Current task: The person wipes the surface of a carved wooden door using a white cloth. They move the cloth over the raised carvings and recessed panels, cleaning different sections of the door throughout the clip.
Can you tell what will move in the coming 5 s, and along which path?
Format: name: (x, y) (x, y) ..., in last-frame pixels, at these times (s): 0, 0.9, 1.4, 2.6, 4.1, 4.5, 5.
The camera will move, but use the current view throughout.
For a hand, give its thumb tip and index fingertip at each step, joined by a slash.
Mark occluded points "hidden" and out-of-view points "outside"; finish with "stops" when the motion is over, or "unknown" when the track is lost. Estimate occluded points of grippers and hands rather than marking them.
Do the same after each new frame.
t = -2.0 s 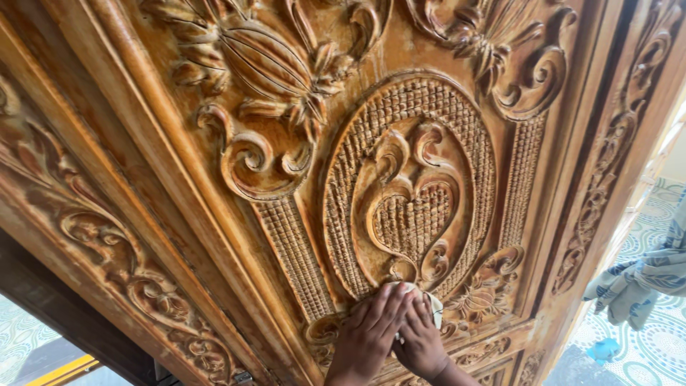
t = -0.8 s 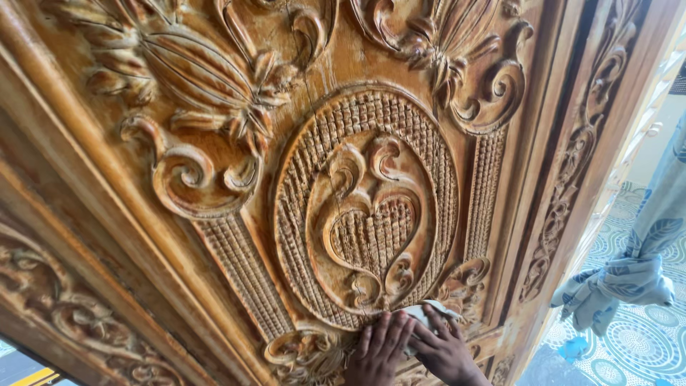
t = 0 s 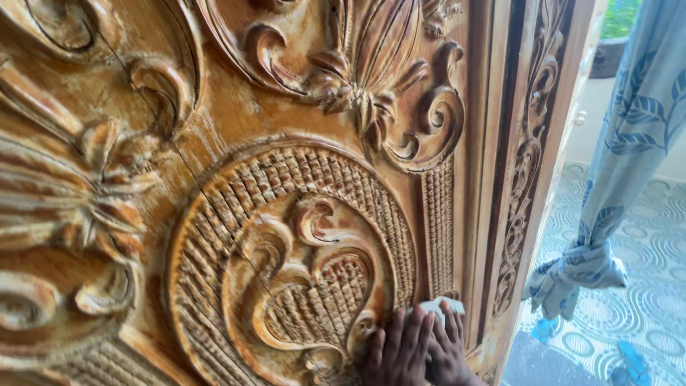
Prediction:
white cloth: (434, 315) (575, 39) (586, 78) (32, 106) (182, 110) (324, 150) (232, 201)
left hand: (427, 352)/(426, 320) (582, 64)/outside (569, 61)/outside (75, 267)/outside (139, 205)/(105, 120) (273, 205)/(307, 141) (186, 273)/(199, 207)
right hand: (413, 345)/(417, 323) (556, 70)/(560, 19) (558, 86)/(588, 37) (80, 229)/outside (199, 221)/(107, 156) (316, 224)/(297, 166) (234, 283)/(207, 214)

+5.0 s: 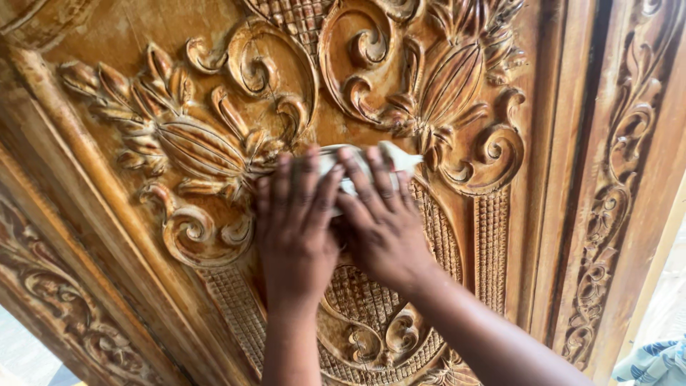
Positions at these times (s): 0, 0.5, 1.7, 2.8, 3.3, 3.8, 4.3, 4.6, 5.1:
white cloth: (348, 172) (315, 247) (389, 301) (398, 326) (397, 344) (312, 345) (375, 365) (411, 343) (410, 345)
left hand: (315, 205)/(334, 168) (303, 275)/(296, 245) (380, 327)/(390, 301) (397, 336)/(394, 326) (390, 353)/(389, 341) (301, 366)/(291, 358) (358, 373)/(353, 369) (397, 363)/(401, 341) (388, 369)/(398, 343)
right hand: (335, 223)/(333, 176) (319, 291)/(301, 262) (384, 325)/(391, 317) (409, 350)/(405, 344) (405, 369)/(401, 358) (327, 377)/(313, 365) outside (428, 373)/(418, 362) (419, 368)/(415, 365)

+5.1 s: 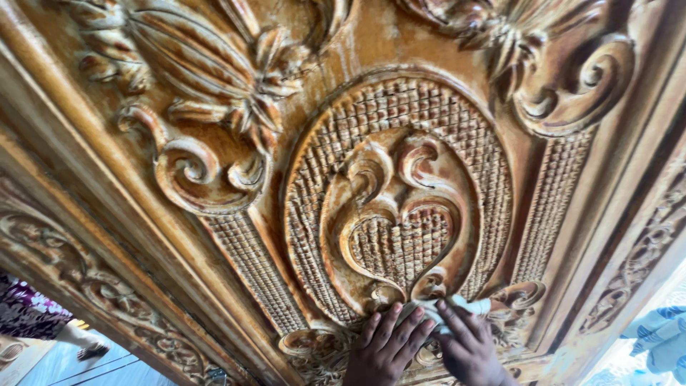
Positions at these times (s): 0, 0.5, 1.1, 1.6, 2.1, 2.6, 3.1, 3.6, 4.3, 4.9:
white cloth: (437, 315) (339, 321) (424, 333) (460, 324) (348, 281) (466, 185) (398, 268) (361, 113) (320, 132) (332, 81)
left hand: (413, 343)/(427, 317) (311, 351)/(313, 326) (401, 355)/(402, 337) (433, 351)/(441, 324) (322, 301)/(323, 281) (423, 215)/(446, 177) (370, 292)/(378, 266) (325, 157)/(303, 95) (292, 180)/(249, 132) (296, 127)/(258, 73)
right hand: (443, 336)/(440, 333) (348, 349)/(330, 337) (422, 347)/(416, 346) (449, 343)/(446, 335) (350, 313)/(334, 287) (446, 225)/(450, 186) (377, 308)/(380, 271) (359, 178)/(347, 125) (325, 192)/(291, 139) (348, 137)/(310, 91)

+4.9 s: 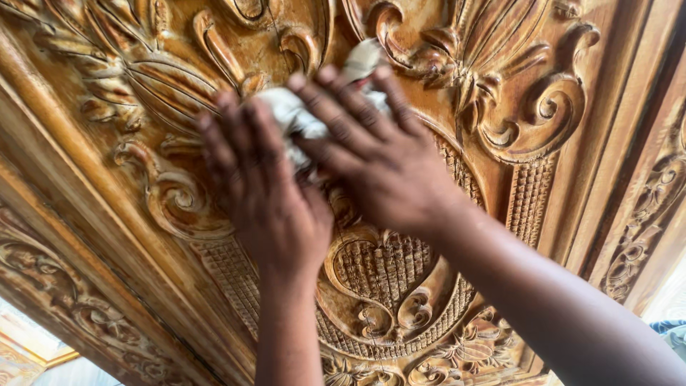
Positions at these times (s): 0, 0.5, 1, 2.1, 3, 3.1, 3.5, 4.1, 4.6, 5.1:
white cloth: (311, 116) (475, 176) (438, 271) (318, 277) (458, 295) (459, 291) (436, 196) (191, 198) (337, 62) (471, 136)
left hand: (282, 153)/(249, 110) (433, 205)/(449, 162) (409, 296)/(427, 266) (304, 301)/(287, 272) (456, 329)/(453, 299) (451, 325)/(459, 294) (403, 235)/(425, 201) (167, 250)/(122, 200) (300, 115)/(278, 43) (438, 170)/(475, 122)
right hand: (326, 161)/(293, 123) (454, 214)/(457, 174) (421, 304)/(429, 270) (324, 309)/(320, 295) (441, 328)/(455, 300) (437, 328)/(454, 298) (406, 245)/(425, 199) (200, 266)/(166, 212) (333, 144)/(326, 82) (435, 195)/(462, 127)

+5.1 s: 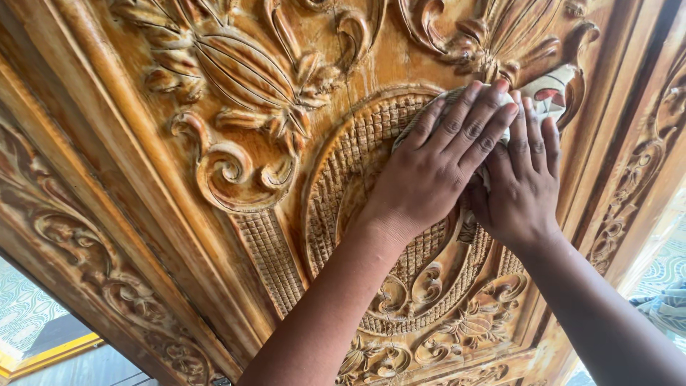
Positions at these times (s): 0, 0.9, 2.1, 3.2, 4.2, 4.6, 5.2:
white cloth: (504, 116) (277, 150) (462, 204) (476, 125) (369, 66) (481, 137) (366, 97)
left hand: (477, 146)/(511, 103) (262, 193)/(249, 145) (436, 238)/(450, 205) (465, 115)/(475, 59) (369, 103)/(343, 46) (457, 165)/(473, 118) (350, 117)/(356, 72)
right hand: (470, 168)/(495, 110) (282, 208)/(258, 156) (432, 245)/(457, 208) (474, 119)/(487, 57) (373, 98)/(362, 49) (467, 158)/(484, 115) (366, 133)/(371, 60)

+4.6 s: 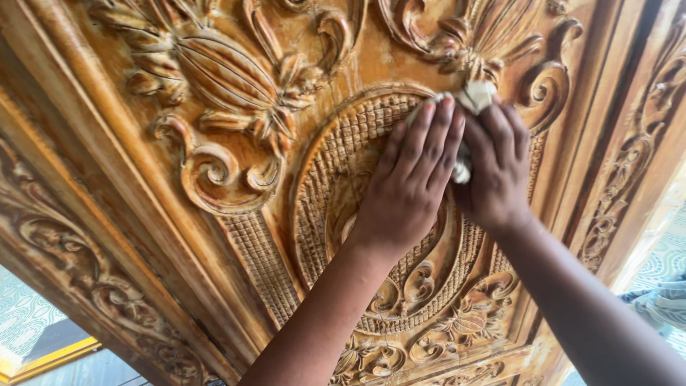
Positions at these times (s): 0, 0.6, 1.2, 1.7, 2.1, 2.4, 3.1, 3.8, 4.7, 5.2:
white cloth: (463, 134) (348, 95) (301, 141) (476, 137) (445, 247) (357, 219) (437, 191) (327, 251) (425, 301) (430, 298)
left hand: (439, 162)/(454, 115) (332, 115)/(336, 70) (308, 182)/(284, 140) (450, 154)/(479, 108) (432, 269)/(448, 239) (350, 237)/(353, 210) (429, 179)/(441, 135) (320, 291)/(310, 250) (415, 330)/(413, 298) (416, 324)/(429, 298)
right hand: (451, 155)/(465, 112) (349, 131)/(351, 58) (324, 173)/(291, 144) (465, 151)/(478, 114) (429, 261)/(438, 244) (366, 244)/(355, 207) (431, 179)/(446, 134) (331, 287)/(323, 244) (428, 316)/(421, 300) (430, 318)/(431, 295)

